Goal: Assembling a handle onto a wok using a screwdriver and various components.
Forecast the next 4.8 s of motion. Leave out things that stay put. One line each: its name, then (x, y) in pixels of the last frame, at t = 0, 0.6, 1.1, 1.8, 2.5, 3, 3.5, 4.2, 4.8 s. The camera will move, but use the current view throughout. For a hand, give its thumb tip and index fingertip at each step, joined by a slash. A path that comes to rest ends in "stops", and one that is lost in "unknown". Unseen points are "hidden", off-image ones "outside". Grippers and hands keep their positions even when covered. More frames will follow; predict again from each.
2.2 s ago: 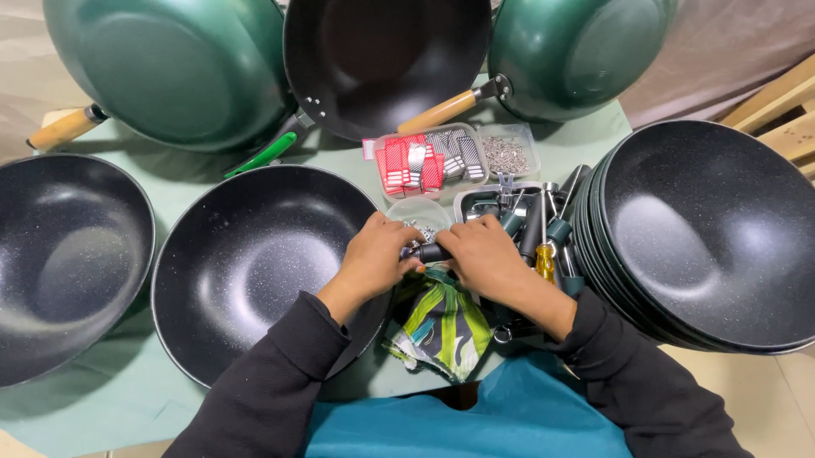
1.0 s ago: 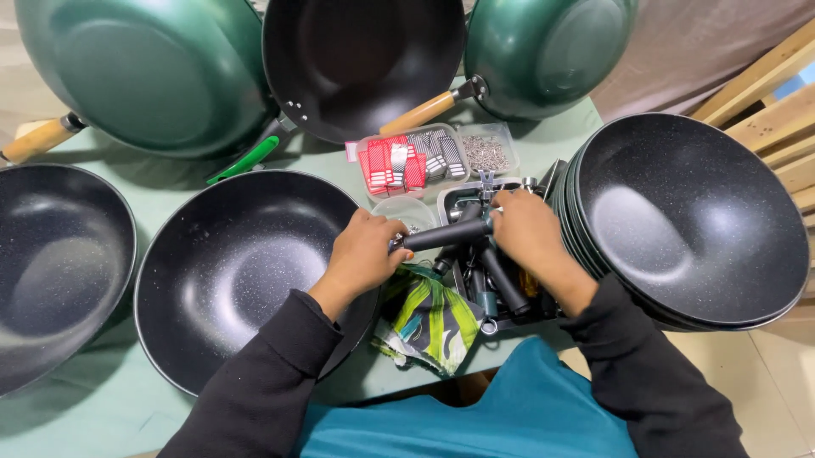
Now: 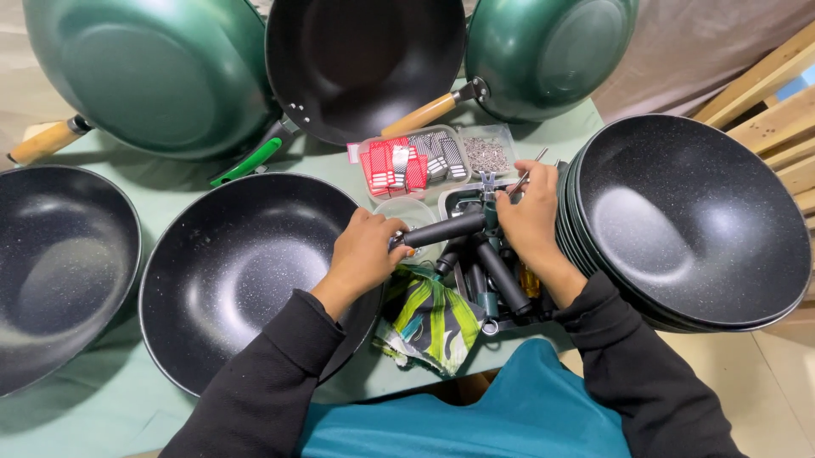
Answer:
eye bolt with green end cap: (517, 188) (583, 151) (464, 214) (430, 235) (407, 214) (404, 211) (407, 209) (415, 216) (445, 202)
left hand: (409, 251)/(402, 234) (410, 255)/(402, 229) (456, 256)/(445, 213) (437, 244)/(437, 221) (413, 219)/(407, 195) (394, 205)/(402, 197) (402, 208)/(395, 204) (412, 216)/(400, 219) (413, 218)/(420, 249)
right hand: (500, 195)/(520, 166) (564, 157)/(580, 131) (459, 210)/(471, 180) (436, 236)/(450, 248) (432, 232)/(429, 213) (436, 228)/(436, 221) (439, 215)/(433, 207) (420, 235)/(426, 200) (450, 213)/(451, 184)

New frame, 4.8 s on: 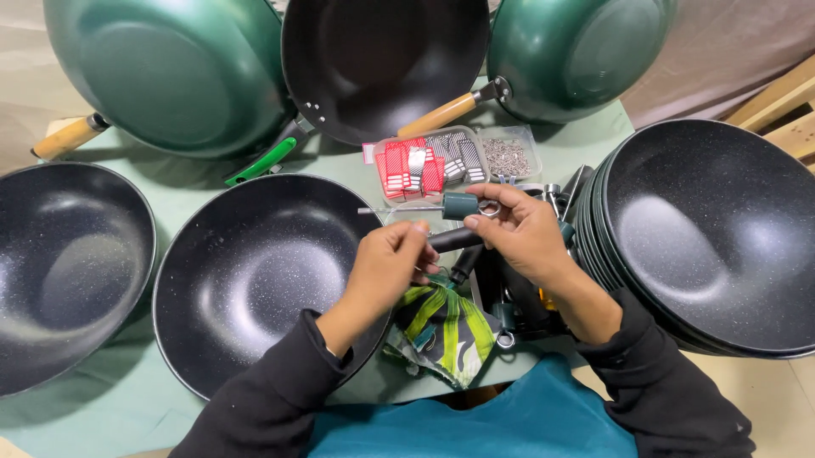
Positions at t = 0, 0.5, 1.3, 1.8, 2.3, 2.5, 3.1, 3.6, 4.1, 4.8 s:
eye bolt with green end cap: (460, 206) (445, 229) (432, 242) (437, 238) (431, 235) (430, 236) (431, 233) (435, 235) (429, 236) (431, 242)
left hand: (426, 222)/(433, 254) (441, 246)/(454, 206) (442, 253)/(445, 229) (442, 247)/(449, 212) (442, 247)/(439, 215) (444, 246)/(439, 215) (433, 244)/(440, 215) (442, 241)/(436, 214) (427, 231)/(434, 212) (448, 256)/(439, 223)
right hand: (464, 219)/(467, 188) (448, 242)/(450, 209) (512, 183)/(503, 187) (491, 196)/(483, 200) (451, 221)/(462, 218) (445, 231)/(459, 203) (451, 232)/(456, 224) (451, 230)/(448, 224) (445, 234)/(441, 227) (450, 236)/(446, 235)

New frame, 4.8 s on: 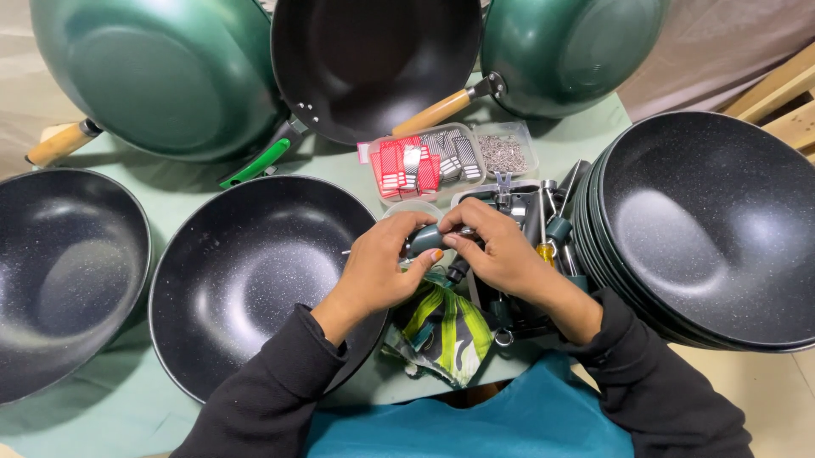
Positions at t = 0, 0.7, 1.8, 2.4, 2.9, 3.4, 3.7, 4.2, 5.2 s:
eye bolt with green end cap: (427, 239) (427, 237) (418, 224) (411, 225) (414, 225) (426, 232) (436, 230) (434, 228) (445, 212)
left hand: (444, 253)/(435, 220) (420, 248)/(429, 221) (404, 234)/(415, 207) (413, 241)/(413, 208) (425, 233)/(419, 207) (434, 236)/(434, 214) (415, 240)/(438, 208) (415, 243)/(427, 209) (420, 233)/(429, 213)
right hand: (446, 233)/(442, 231) (458, 232)/(439, 228) (455, 226)/(449, 212) (457, 228)/(457, 214) (466, 212)/(468, 204) (441, 242)/(441, 216) (439, 243)/(440, 193) (439, 241)/(442, 193) (449, 218)/(462, 185)

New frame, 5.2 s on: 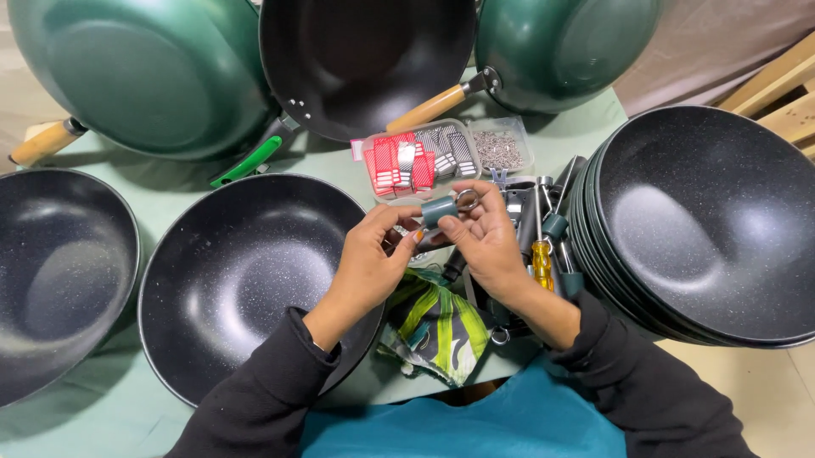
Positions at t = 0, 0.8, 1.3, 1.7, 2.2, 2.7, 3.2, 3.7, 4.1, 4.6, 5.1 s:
eye bolt with green end cap: (439, 210) (510, 173) (608, 168) (585, 175) (555, 184) (525, 211) (509, 215) (508, 215) (502, 216) stops
left hand: (414, 231)/(423, 210) (409, 229)/(422, 216) (429, 266)/(419, 225) (417, 255)/(417, 238) (417, 256)/(411, 234) stops
right hand: (443, 215)/(456, 182) (525, 171)/(532, 163) (618, 164)/(638, 159) (599, 168)/(611, 169) (571, 176)/(575, 176) (539, 203)/(538, 206) (520, 209)/(522, 210) (523, 209)/(523, 213) (509, 214)/(522, 211) (497, 227)/(517, 187) (499, 226)/(507, 209)

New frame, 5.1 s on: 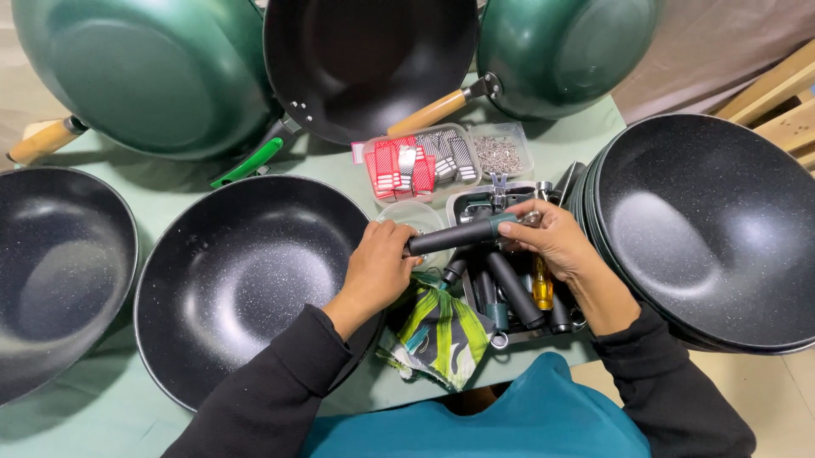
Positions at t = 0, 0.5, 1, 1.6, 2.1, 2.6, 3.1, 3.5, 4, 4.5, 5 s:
right hand: (501, 230)/(508, 213) (507, 245)/(501, 213) (501, 246)/(498, 216) (499, 237)/(493, 213) (493, 249)/(488, 210) (498, 243)/(493, 207) stops

